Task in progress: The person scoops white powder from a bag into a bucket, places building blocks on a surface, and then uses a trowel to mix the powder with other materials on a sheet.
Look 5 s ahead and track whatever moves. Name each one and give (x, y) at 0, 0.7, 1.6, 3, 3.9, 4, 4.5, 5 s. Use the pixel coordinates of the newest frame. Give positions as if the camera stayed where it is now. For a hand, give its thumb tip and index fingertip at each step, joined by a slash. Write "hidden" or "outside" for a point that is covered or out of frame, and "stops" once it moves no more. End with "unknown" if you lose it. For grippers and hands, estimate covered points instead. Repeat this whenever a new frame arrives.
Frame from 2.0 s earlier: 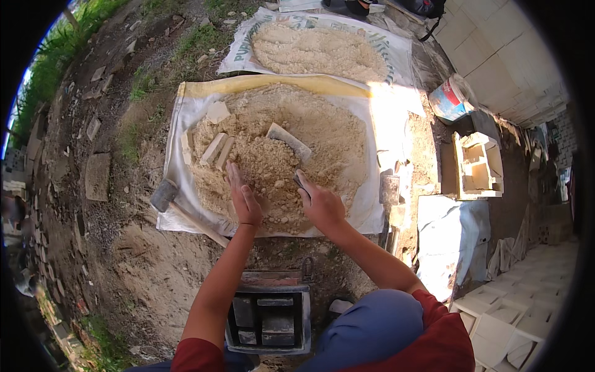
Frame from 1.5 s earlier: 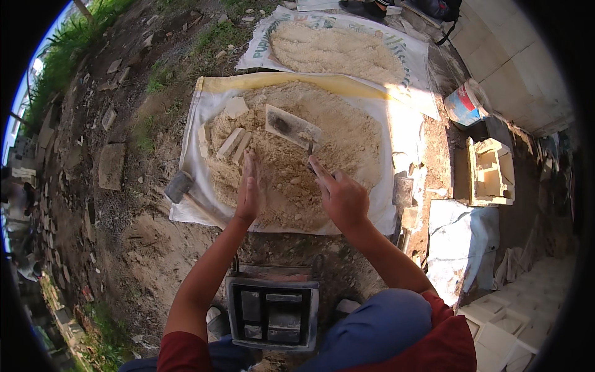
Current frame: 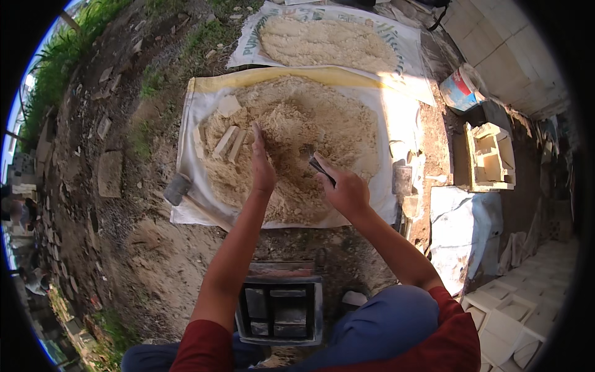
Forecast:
metal trowel with black handle: (311, 156) (308, 163) (304, 161) (339, 153) (314, 122) (308, 112) (313, 129) (283, 143)
left hand: (258, 143)/(263, 127) (272, 163)/(260, 141) (276, 167)/(262, 142) (277, 173)/(262, 152) (262, 150)/(253, 131) (252, 160)/(243, 139) (268, 172)/(251, 152) (232, 174)/(249, 173)
right hand: (321, 177)/(320, 156) (337, 176)/(332, 164) (314, 171)/(313, 159) (352, 176)/(352, 167) (335, 168)/(329, 148) (337, 159)/(330, 137) (323, 169)/(321, 150) (313, 188)/(305, 166)

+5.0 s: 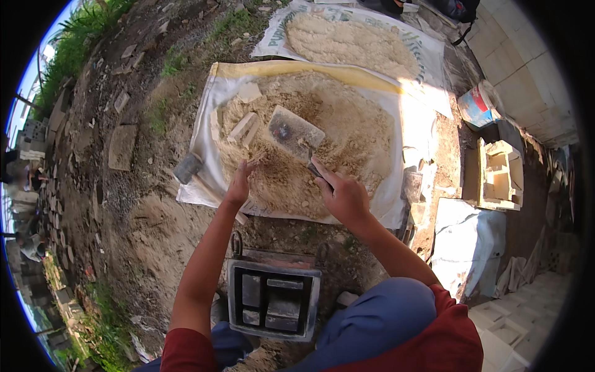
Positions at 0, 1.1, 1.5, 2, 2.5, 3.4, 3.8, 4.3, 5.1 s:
metal trowel with black handle: (298, 135) (337, 152) (362, 166) (328, 170) (317, 110) (343, 139) (330, 171) (328, 109) (330, 194)
left hand: (244, 161)/(261, 162) (273, 154)/(271, 132) (290, 148)/(284, 126) (295, 143)/(288, 124) (265, 138)/(264, 118) (291, 161)/(275, 142) (295, 146)/(279, 132) (267, 140)/(264, 123) (295, 215)/(285, 171)
right hand: (322, 182)/(318, 160) (363, 164)/(361, 160) (374, 188)/(375, 177) (331, 178)/(332, 162) (334, 160)/(332, 138) (348, 171)/(349, 157) (329, 180)/(330, 166) (341, 164)/(342, 141) (365, 231)/(355, 215)

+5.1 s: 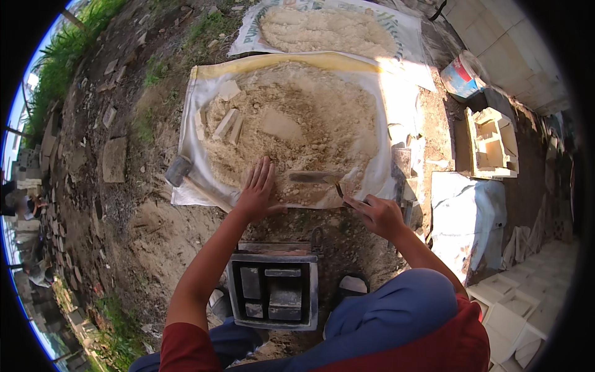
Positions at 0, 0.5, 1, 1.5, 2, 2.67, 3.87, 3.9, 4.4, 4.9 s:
metal trowel with black handle: (318, 179) (311, 187) (298, 143) (297, 135) (304, 127) (332, 139) (299, 135) (301, 136) (338, 118) (315, 162)
left hand: (287, 204)/(272, 162) (275, 211)/(267, 196) (270, 204)/(267, 202) (272, 206)/(269, 203) (265, 171)/(258, 162) (278, 125)/(269, 108) (264, 139)/(253, 121) (266, 142)/(254, 123) (276, 138)/(255, 123) (276, 135)/(262, 122)
right hand: (359, 212)/(345, 196) (355, 214)/(335, 203) (343, 177)/(323, 160) (333, 165)/(320, 147) (329, 137)/(328, 131) (336, 161)/(335, 150) (322, 154)/(320, 143) (327, 155)/(324, 145) (350, 151)/(351, 140) (317, 169)/(318, 157)

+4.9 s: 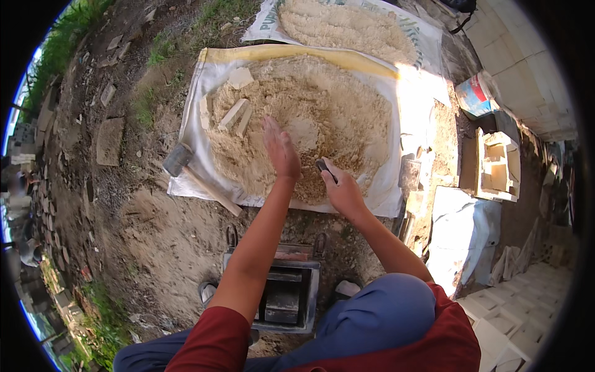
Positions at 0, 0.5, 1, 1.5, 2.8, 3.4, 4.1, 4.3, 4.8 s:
metal trowel with black handle: (322, 165) (318, 91) (305, 140) (346, 131) (324, 145) (334, 136) (321, 137) (330, 119) (356, 116)
left hand: (285, 131)/(269, 116) (261, 120)/(255, 104) (263, 137)/(254, 116) (280, 133)/(268, 114) (265, 135)/(264, 112) (282, 146)/(275, 120) (284, 146)/(273, 118) (281, 148)/(270, 118) (321, 172)/(321, 139)
right hand: (324, 172)/(325, 159) (336, 150)/(337, 128) (332, 159)/(328, 152) (353, 164)/(354, 154) (348, 160)/(345, 155) (364, 140)/(361, 137) (352, 156)/(351, 142) (356, 152)/(354, 141) (385, 142)/(384, 134)

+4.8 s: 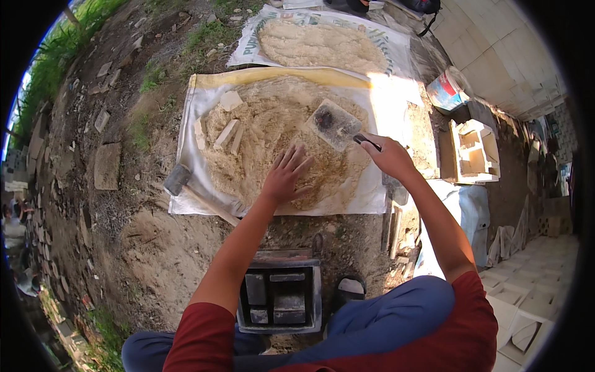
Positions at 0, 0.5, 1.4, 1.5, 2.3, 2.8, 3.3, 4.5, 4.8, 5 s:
metal trowel with black handle: (336, 126) (340, 138) (334, 150) (333, 151) (332, 155) (331, 155) (337, 128) (331, 124) (313, 134) (296, 131)
left hand: (310, 180)/(307, 150) (288, 166)/(297, 146) (287, 166)/(294, 151) (288, 163)/(294, 150) (281, 154)/(275, 153) (282, 155)/(275, 145) (287, 136)/(274, 116) (247, 154)/(237, 138) (242, 149)/(234, 138) (235, 145)/(228, 138)
right hand: (363, 145)/(362, 138) (369, 158)/(368, 151) (361, 164)/(360, 161) (361, 165)/(360, 162) (361, 168)/(360, 163) (361, 169)/(360, 163) (361, 153)/(361, 143) (347, 151)/(347, 139) (325, 165)/(325, 153) (310, 160)/(311, 150)

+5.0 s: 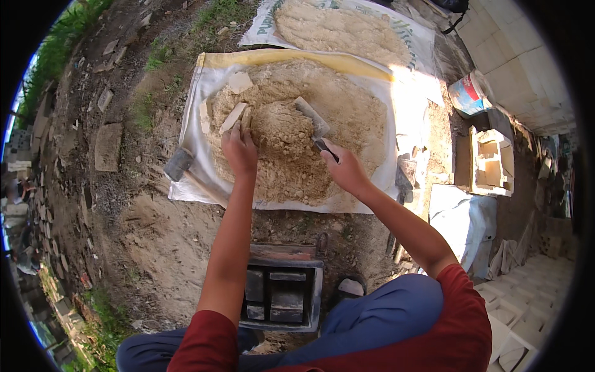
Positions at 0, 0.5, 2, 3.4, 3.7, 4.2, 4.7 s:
metal trowel with black handle: (313, 120) (318, 114) (327, 136) (321, 123) (360, 113) (334, 153) (317, 131)
long pale block piece: (233, 117) (231, 105) stops
left hand: (246, 129)/(239, 121) (253, 127)/(242, 112) (289, 127)/(278, 112) (286, 129)/(281, 111) (277, 140)/(264, 123) (283, 136)/(274, 120) (274, 135)/(271, 120)
right hand: (326, 153)/(327, 141) (333, 151)/(333, 137) (328, 159)/(329, 148) (345, 142)/(341, 142) (372, 143)/(372, 138) (335, 167)/(337, 156) (333, 162)/(334, 145)

